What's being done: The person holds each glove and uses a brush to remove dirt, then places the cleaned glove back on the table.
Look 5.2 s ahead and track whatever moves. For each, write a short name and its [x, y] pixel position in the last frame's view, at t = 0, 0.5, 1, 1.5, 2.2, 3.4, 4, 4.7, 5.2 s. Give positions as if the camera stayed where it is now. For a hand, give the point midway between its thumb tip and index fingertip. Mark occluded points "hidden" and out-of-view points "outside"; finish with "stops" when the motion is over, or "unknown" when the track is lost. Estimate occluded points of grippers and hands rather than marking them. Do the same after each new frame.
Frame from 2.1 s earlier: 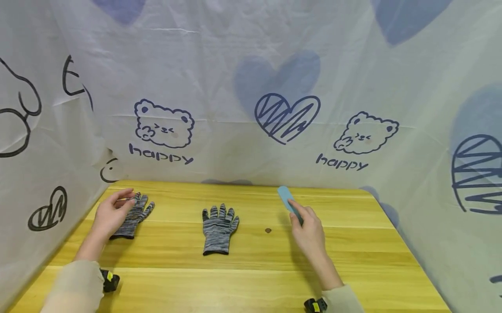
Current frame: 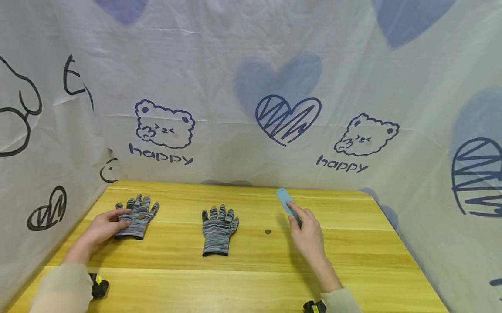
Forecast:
gray striped knit glove: [136, 218] [142, 218] [148, 214] [158, 206] [176, 192] [223, 193] [238, 202] [245, 210] [244, 209]
light blue cleaning brush: [288, 206] [288, 206] [288, 206] [287, 207] [286, 207] [282, 201] [268, 206] [261, 211] [264, 210]
left hand: [135, 212] [142, 210] [147, 205] [158, 196] [171, 187] [215, 189] [229, 196] [239, 200] [236, 199]
right hand: [285, 206] [285, 206] [285, 206] [283, 207] [283, 207] [279, 203] [266, 208] stops

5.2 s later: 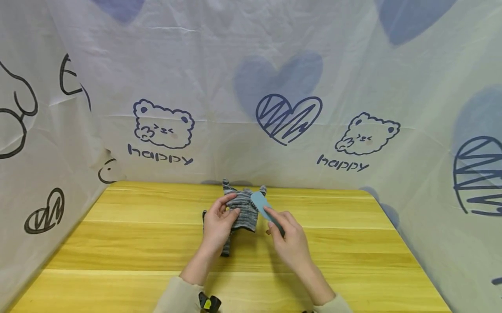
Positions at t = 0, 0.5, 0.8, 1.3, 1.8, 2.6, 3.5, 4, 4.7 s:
light blue cleaning brush: [265, 210] [270, 206] [264, 210] [267, 210] [276, 204] [275, 206] [269, 208] [276, 207] [284, 202]
right hand: [264, 212] [268, 209] [264, 213] [266, 211] [274, 206] [274, 208] [269, 210] [275, 209] [281, 204]

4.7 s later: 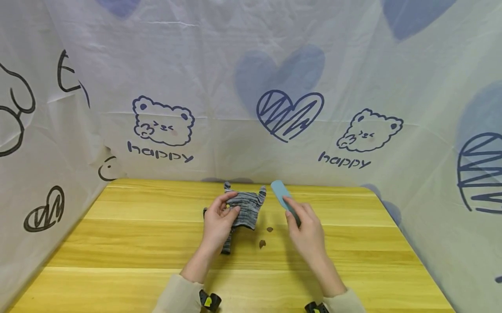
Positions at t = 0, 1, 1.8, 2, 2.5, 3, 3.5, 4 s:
light blue cleaning brush: [285, 200] [259, 213] stops
right hand: [282, 202] [259, 214] stops

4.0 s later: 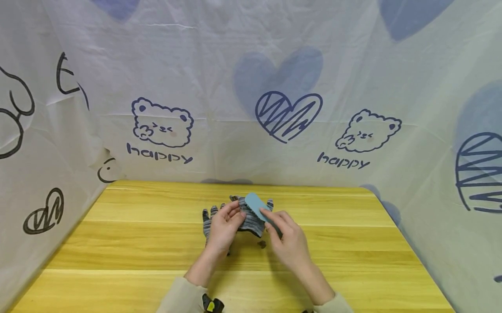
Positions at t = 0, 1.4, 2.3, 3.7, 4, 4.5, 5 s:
light blue cleaning brush: [260, 211] [270, 205] [261, 212] [271, 208] [276, 207] [269, 208] [269, 209]
right hand: [261, 214] [269, 208] [261, 213] [271, 209] [274, 208] [268, 210] [269, 210]

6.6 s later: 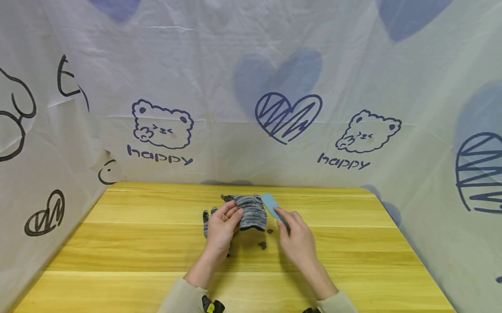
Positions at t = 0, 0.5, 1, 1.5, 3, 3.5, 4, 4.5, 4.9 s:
gray striped knit glove: [250, 212] [252, 212] [253, 214] [256, 216] [257, 218] [256, 218] [256, 215] [256, 210] [261, 205]
light blue cleaning brush: [275, 210] [280, 208] [285, 201] [277, 203] [267, 209] [263, 213] [268, 212] [276, 207] [285, 204]
left hand: [238, 203] [239, 203] [241, 204] [244, 207] [248, 209] [248, 209] [249, 210] [255, 210] [258, 213]
right hand: [273, 211] [277, 208] [275, 206] [265, 213] [254, 226] [256, 225] [261, 224] [267, 218] [276, 212]

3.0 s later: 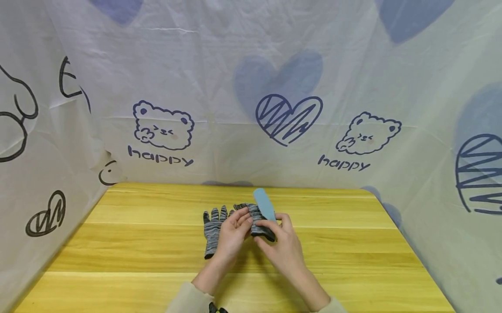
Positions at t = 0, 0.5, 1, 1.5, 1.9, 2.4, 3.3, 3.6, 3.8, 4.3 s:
gray striped knit glove: [257, 219] [257, 219] [256, 216] [257, 211] [261, 206] [267, 202] [262, 215] [257, 216] [257, 216] [252, 213]
light blue cleaning brush: [267, 210] [263, 214] [268, 213] [276, 209] [285, 205] [289, 204] [283, 208] [276, 212] [275, 212] [280, 208]
left hand: [248, 210] [248, 210] [250, 211] [255, 212] [258, 214] [265, 222] [253, 212] [252, 214] [252, 215] [244, 212]
right hand: [254, 227] [256, 226] [262, 225] [268, 219] [276, 213] [279, 210] [274, 214] [269, 217] [267, 217] [277, 209]

